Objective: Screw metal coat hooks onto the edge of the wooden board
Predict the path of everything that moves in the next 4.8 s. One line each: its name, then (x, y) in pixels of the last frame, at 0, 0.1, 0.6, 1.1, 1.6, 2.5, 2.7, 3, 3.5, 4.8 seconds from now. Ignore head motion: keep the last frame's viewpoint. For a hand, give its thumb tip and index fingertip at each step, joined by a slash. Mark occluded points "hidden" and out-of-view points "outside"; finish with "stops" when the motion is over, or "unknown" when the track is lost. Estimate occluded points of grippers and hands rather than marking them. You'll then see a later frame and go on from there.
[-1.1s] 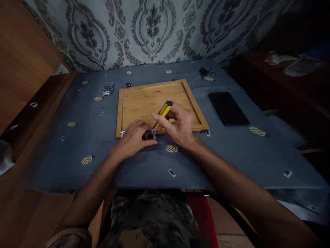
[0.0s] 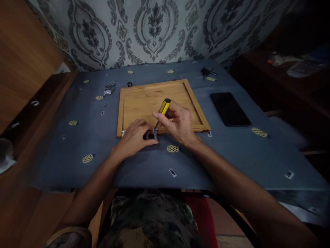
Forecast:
yellow and black screwdriver: (162, 112) (162, 111) (160, 112) (160, 112) (170, 108) (162, 111) (161, 111) (160, 111) (161, 113) (166, 106)
right hand: (150, 113)/(161, 117) (149, 114)/(160, 117) (151, 117)/(159, 120) (149, 114)/(163, 120) (157, 107)/(168, 116) (152, 112)/(163, 118) (152, 112)/(163, 119) (151, 113)/(162, 119) (151, 112)/(164, 119) (166, 97)/(169, 104)

